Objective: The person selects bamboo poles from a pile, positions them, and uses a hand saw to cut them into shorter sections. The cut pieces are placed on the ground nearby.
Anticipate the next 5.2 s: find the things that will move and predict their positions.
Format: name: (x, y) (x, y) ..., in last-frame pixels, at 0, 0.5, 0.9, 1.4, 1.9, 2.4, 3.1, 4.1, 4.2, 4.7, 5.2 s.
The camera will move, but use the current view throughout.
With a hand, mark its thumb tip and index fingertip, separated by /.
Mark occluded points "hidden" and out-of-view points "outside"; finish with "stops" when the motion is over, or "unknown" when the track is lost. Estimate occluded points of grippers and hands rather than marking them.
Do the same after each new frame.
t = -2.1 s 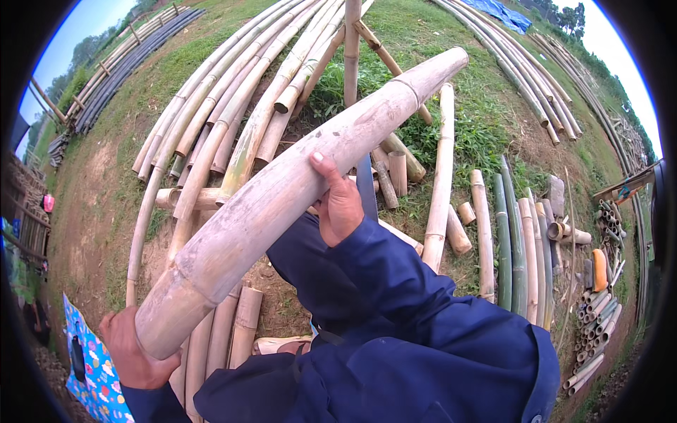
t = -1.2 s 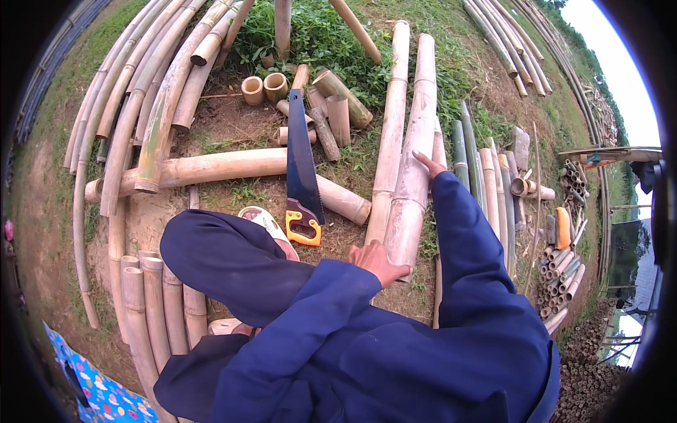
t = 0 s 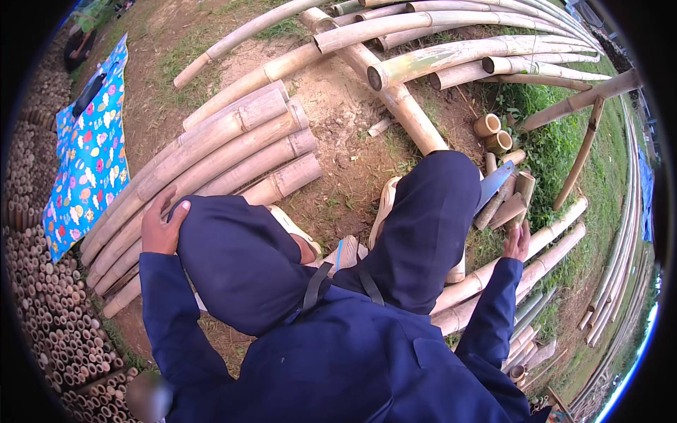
thin bamboo measuring stick: hidden (199, 223) (199, 223) (210, 215) (185, 224) (170, 223) (190, 265) (310, 195) stops
medium-length tan bamboo section: (254, 196) (254, 196) (254, 196) (254, 196) (254, 196) (254, 196) (254, 196) (200, 230) (195, 235) (199, 231) (275, 181)
left hand: (184, 203)/(173, 189) (187, 246)/(166, 228) (186, 240)/(167, 226) (184, 237)/(171, 219) (187, 232)/(172, 216) (170, 227)/(188, 233) (198, 263)/(204, 263) (204, 243)/(213, 250) (194, 250)/(210, 253) (175, 259)/(189, 254) (173, 211)/(191, 195)
right hand: (517, 224)/(522, 221) (327, 137)/(336, 138) (335, 157)/(342, 163) (332, 157)/(338, 155) (327, 148)/(335, 150) (314, 128)/(323, 129) (323, 175)/(328, 165) (335, 145)/(347, 153) (341, 141)/(353, 148) (331, 153)/(334, 154) (334, 109)/(343, 89)

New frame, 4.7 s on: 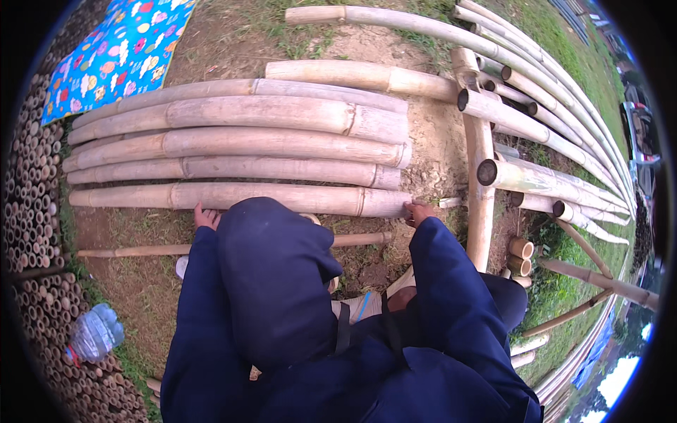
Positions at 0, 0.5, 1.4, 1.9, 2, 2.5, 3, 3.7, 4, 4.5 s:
medium-length tan bamboo section: (238, 195) (347, 204) stops
left hand: (195, 200)/(211, 200) (242, 195)/(265, 178) (567, 277)/(565, 270) (504, 181)/(494, 181) (476, 174)/(463, 169) (447, 112)/(448, 86) (395, 60)/(384, 40) (368, 52)/(370, 21) (370, 42)/(367, 21) (491, 68)/(483, 64)
right hand: (403, 200)/(403, 201) (448, 187)/(462, 168) (508, 316)/(515, 305) (499, 317)/(505, 311) (499, 317)/(506, 312) (500, 317)/(510, 309) (501, 309)/(510, 304) (494, 164)/(513, 151) (492, 166)/(512, 153) (487, 160)/(501, 152)

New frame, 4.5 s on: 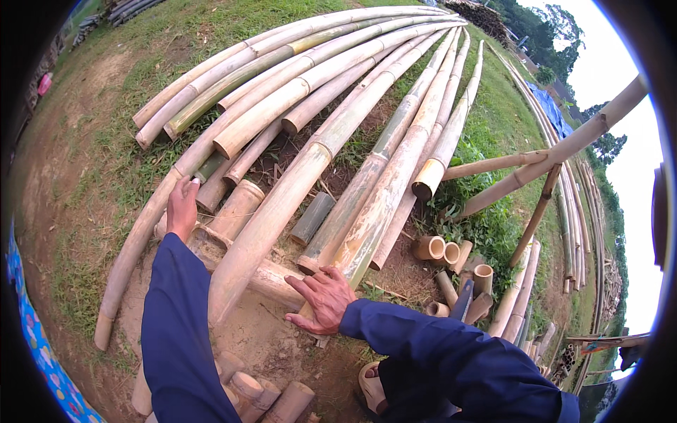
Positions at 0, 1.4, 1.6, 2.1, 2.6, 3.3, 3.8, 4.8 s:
long thick pale bamboo pole: (317, 76) (349, 99) (350, 98) (406, 100) (482, 169) (460, 240) (453, 227) outside
left hand: (196, 180)/(191, 177) (259, 156)/(233, 155) (293, 172)/(259, 158) (359, 176)/(337, 184) (425, 284)/(395, 289) (370, 341)/(356, 337) (411, 323)/(384, 309) outside
right hand: (290, 316)/(291, 275) (290, 316)/(298, 290) (290, 317)/(299, 292) (288, 310)/(301, 290) (277, 311)/(272, 280) outside/(380, 414) (449, 342)/(454, 314) (428, 353)/(442, 315)

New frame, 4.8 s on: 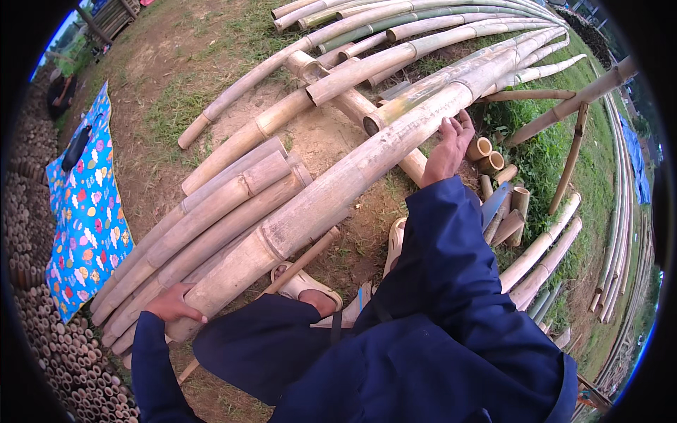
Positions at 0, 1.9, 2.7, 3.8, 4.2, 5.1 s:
thin bamboo measuring stick: (280, 281) (280, 281) (280, 281) (280, 281) (280, 281) (230, 309)
long thick pale bamboo pole: (391, 143) (214, 324) (324, 189) (177, 291) (164, 314) (180, 326)
left hand: (205, 322)/(204, 295) (265, 268)/(253, 240) (258, 248)/(245, 209) (268, 219)/(254, 190) (229, 226)/(195, 194) (214, 313)/(205, 301)
right hand: (446, 119)/(461, 109) (332, 171)/(331, 175) (286, 236)/(282, 245) (317, 147)/(319, 151) (287, 164)/(296, 166) (312, 252)/(303, 242)

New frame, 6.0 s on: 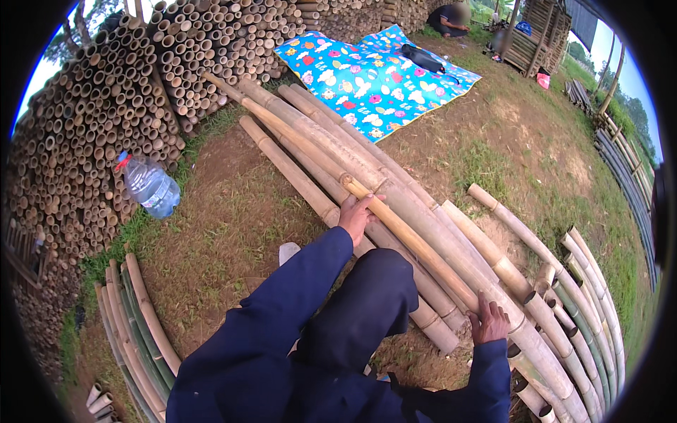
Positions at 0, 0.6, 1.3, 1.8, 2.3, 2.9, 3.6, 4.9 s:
thin bamboo measuring stick: (358, 190) (397, 190) (420, 190) (432, 181) (437, 191) (452, 228) (454, 236) (448, 230)
left hand: (369, 196)/(373, 195) (421, 203)/(427, 207) (449, 206)/(456, 214) (460, 194)/(460, 204) (451, 203)/(451, 216) (482, 310)/(502, 277) (475, 305)/(504, 279) (480, 307)/(498, 284)
right hand: (470, 317)/(482, 292) (516, 340)/(529, 320) (544, 341)/(556, 319) (556, 330)/(565, 314) (544, 338)/(557, 317) (508, 324)/(516, 310) outside (372, 419)/(377, 422)

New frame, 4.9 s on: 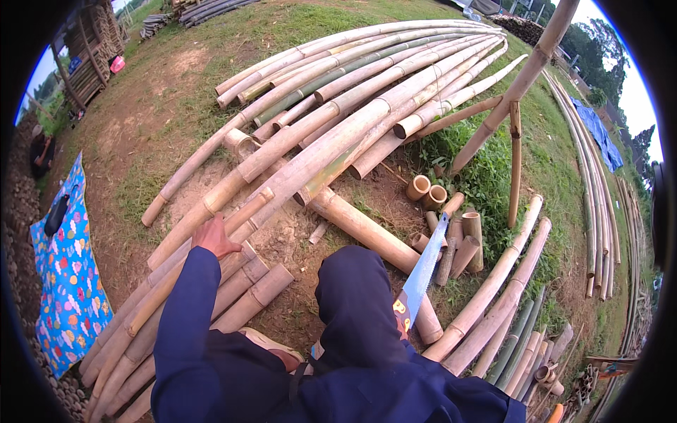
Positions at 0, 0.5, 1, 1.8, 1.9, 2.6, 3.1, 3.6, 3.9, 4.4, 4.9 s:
thin bamboo measuring stick: (153, 301) (152, 305) (151, 305) (153, 300) (151, 306) (152, 301) (148, 304) (141, 297) (140, 280) stops
long thick pale bamboo pole: (284, 185) (284, 185) (280, 191) (282, 187) (277, 188) (280, 186) (274, 191) (262, 203) stops
hand saw with orange handle: (421, 277) (474, 225) (310, 212) (292, 196) (305, 215) (291, 188) (283, 185) (281, 188) (284, 184) (315, 222) (331, 240)
left hand: (240, 249)/(219, 223) (246, 245)/(225, 222) (242, 248)/(223, 227) (241, 246)/(222, 228) (239, 249)/(220, 231) (243, 247)/(223, 221) (244, 246)/(220, 209) (224, 215)/(212, 220) (228, 222)/(213, 215) (241, 248)/(220, 233) (241, 250)/(220, 233)
right hand: (387, 327)/(392, 320) (477, 331)/(480, 325) (345, 258)/(349, 250) (326, 242)/(329, 241) (344, 264)/(343, 257) (331, 240)/(331, 237) (317, 227)/(318, 224) (313, 228)/(315, 225) (318, 226)/(318, 223) (356, 270)/(355, 266) (374, 290)/(370, 283)

